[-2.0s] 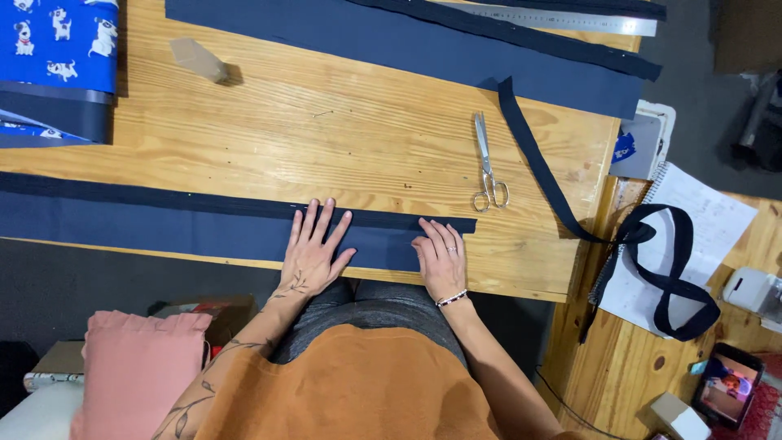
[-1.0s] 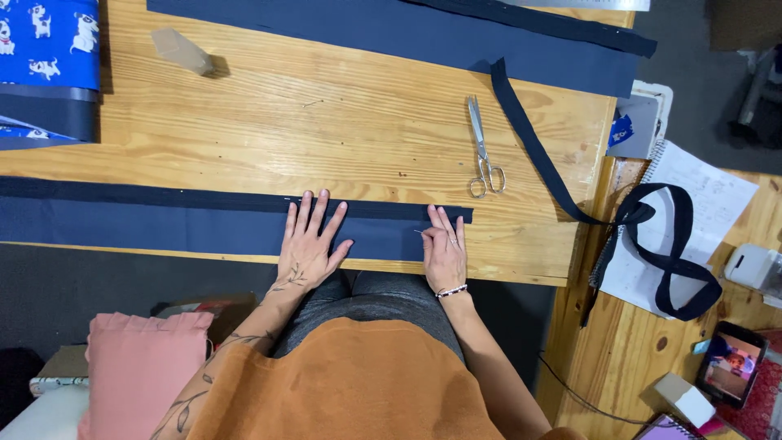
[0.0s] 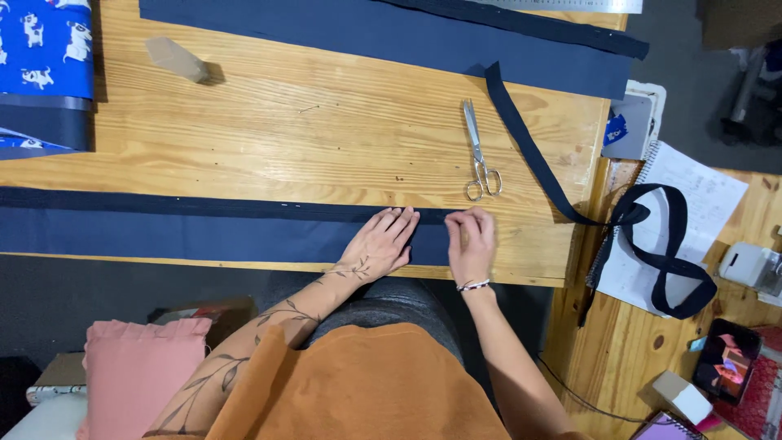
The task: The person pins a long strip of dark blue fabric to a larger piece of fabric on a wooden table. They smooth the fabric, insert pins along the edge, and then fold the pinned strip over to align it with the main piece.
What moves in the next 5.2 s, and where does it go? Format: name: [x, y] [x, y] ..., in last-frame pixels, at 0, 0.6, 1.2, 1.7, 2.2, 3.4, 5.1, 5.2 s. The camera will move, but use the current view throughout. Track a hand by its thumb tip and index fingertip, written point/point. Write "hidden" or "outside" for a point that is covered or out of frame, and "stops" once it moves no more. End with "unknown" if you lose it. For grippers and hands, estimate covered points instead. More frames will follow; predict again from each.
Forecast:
navy fabric strip with black edge tape: [202, 229] [202, 229] [206, 231] [203, 231] [203, 230] [198, 234] [236, 102] [278, 47]
sewing pin: [421, 225] [423, 211] [422, 212] [418, 212] [415, 211] [410, 213] hidden hidden
left hand: [411, 247]/[418, 215] [411, 248]/[417, 215] [410, 249]/[418, 217] [404, 256]/[407, 229] [401, 259]/[402, 236] [415, 259]/[422, 217] outside outside
right hand: [448, 220]/[451, 220] [430, 217]/[429, 212] [433, 217]/[430, 213] [430, 215]/[428, 213] [426, 213]/[424, 212] [457, 216]/[479, 211] [569, 146]/[590, 150] [613, 119]/[636, 118]

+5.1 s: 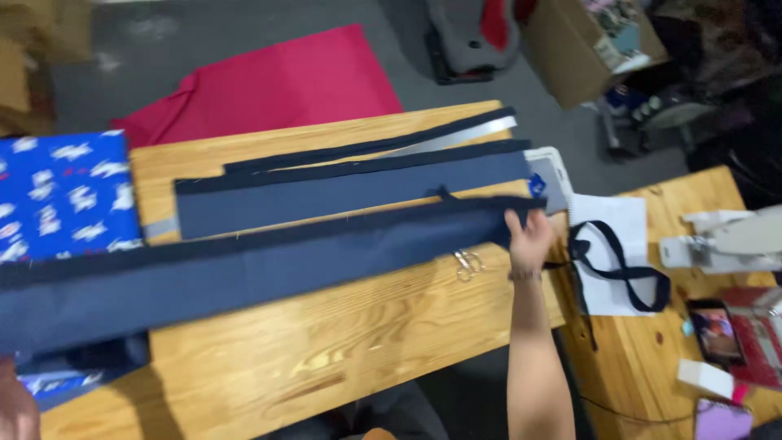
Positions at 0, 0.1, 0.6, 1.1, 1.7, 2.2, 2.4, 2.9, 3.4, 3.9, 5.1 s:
navy fabric strip with black edge tape: [263, 266] [285, 218] [338, 184] [361, 171] stops
blue dog-print fabric: [61, 202] [61, 202] [61, 202] [61, 202] outside outside outside outside [3, 213] outside [65, 270]
long shiny navy fabric strip: hidden hidden hidden hidden hidden hidden outside outside outside outside [271, 388]
left hand: outside/[4, 336] [51, 274]/[49, 264] [167, 220]/[165, 222] [115, 262]/[111, 263] [60, 348]/[40, 364] [88, 320]/[74, 321] [126, 316]/[111, 308] [71, 306]/[36, 322] [105, 295]/[101, 296] outside [276, 366]/[267, 351]
right hand: [506, 211]/[521, 209] [524, 184]/[538, 178] [508, 149]/[521, 146] [525, 158]/[527, 158] [342, 250]/[339, 247] [8, 376]/[6, 313] [101, 283]/[98, 259] [143, 260]/[143, 251] [131, 270]/[131, 257] [44, 333]/[68, 311] [409, 319]/[414, 295]

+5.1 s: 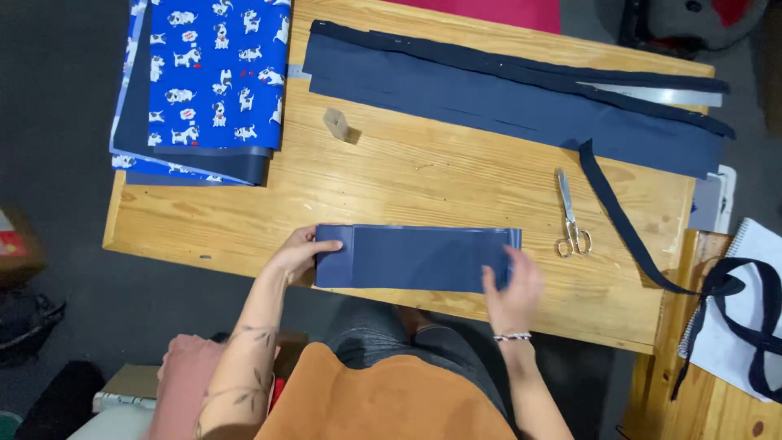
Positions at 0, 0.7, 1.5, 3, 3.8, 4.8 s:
short navy fabric strip: [430, 258] [459, 264] [460, 263] [491, 270] [472, 272] [469, 269]
long shiny navy fabric strip: [340, 255] [347, 262] [284, 240] [209, 221] stops
left hand: [344, 246]/[341, 230] [300, 254]/[296, 238] [215, 228]/[199, 208] [349, 232]/[332, 227] [331, 240]/[322, 230] [335, 235]/[326, 227]
right hand: [483, 268]/[500, 247] [486, 266]/[503, 250] [614, 300]/[622, 293] [635, 306]/[643, 299] [620, 303]/[638, 299] [628, 303]/[639, 301]

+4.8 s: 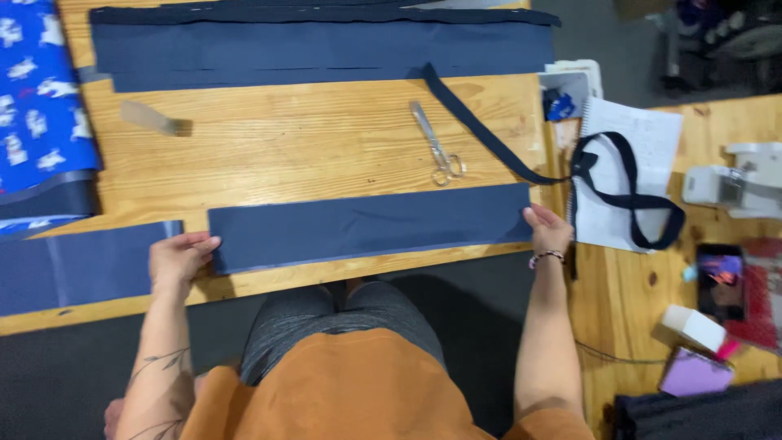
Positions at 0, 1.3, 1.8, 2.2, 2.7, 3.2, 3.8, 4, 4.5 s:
short navy fabric strip: [373, 227] [382, 118] [374, 83] [358, 84] stops
long shiny navy fabric strip: [67, 269] [67, 269] [67, 269] [67, 269] [67, 269] [96, 261] [126, 262] [156, 255] [158, 253]
left hand: [221, 240]/[210, 235] [186, 136]/[178, 137] [190, 96]/[193, 91] [221, 108]/[199, 91] [178, 269]/[125, 263] [189, 264]/[179, 254] [84, 263]/[104, 257] [35, 275]/[52, 271] [26, 280]/[7, 283]
right hand: [525, 208]/[534, 204] [556, 108]/[564, 104] [530, 82]/[536, 78] [540, 87]/[542, 86] [333, 171]/[330, 172] [174, 251]/[193, 229] [218, 239]/[227, 205] [254, 232]/[255, 201] [249, 230]/[259, 204]

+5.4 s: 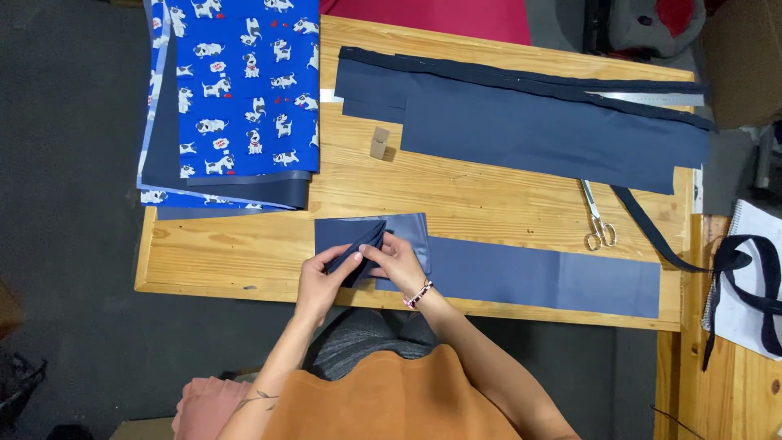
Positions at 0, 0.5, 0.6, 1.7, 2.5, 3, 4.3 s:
short navy fabric strip: [516, 275] [516, 275] [516, 275] [516, 275] [627, 281] [683, 291] [643, 286]
long shiny navy fabric strip: [367, 244] [357, 242] [373, 243] [425, 265] [415, 267] [400, 266] [390, 265]
left hand: [357, 253]/[353, 245] [206, 229]/[200, 222] [167, 233]/[164, 228] [259, 244]/[247, 232] [411, 258]/[404, 234] [399, 251]/[367, 223] [464, 261]/[472, 253]
right hand: [360, 249]/[363, 241] [494, 248]/[506, 248] [555, 258]/[575, 267] [609, 284]/[614, 288] [628, 290]/[659, 301] outside [684, 287]/[667, 282]

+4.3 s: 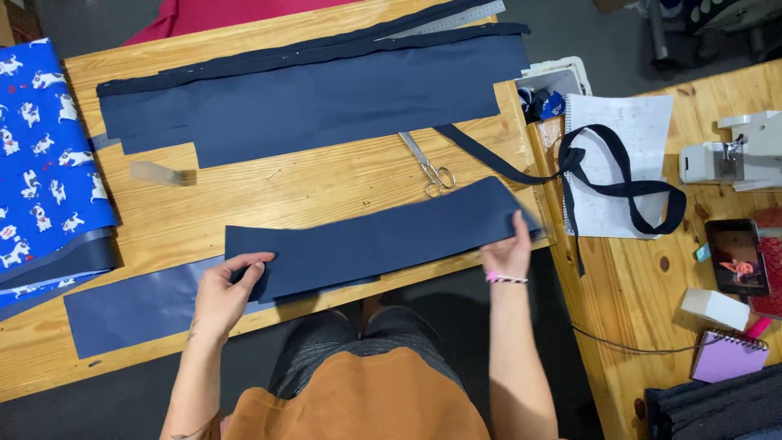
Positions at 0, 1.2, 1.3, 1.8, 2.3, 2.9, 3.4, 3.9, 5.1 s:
short navy fabric strip: [381, 242] [256, 198] stops
long shiny navy fabric strip: [153, 306] [284, 272] [272, 278] [268, 273] [272, 267] [275, 268] [252, 265] [252, 265] [354, 242]
left hand: [262, 266]/[271, 254] [248, 282]/[230, 285] [227, 287]/[208, 288] [203, 290]/[194, 291] [206, 288]/[171, 293] [201, 283]/[177, 292] [250, 217]/[244, 210] [327, 308]/[323, 300] [408, 248]/[398, 198]
right hand: [513, 206]/[503, 205] [502, 206]/[514, 178] [480, 210]/[505, 181] [454, 221]/[479, 206] [479, 232]/[492, 227] [483, 228]/[490, 227] [310, 194]/[311, 181] [282, 180]/[283, 173] [478, 222]/[479, 218]

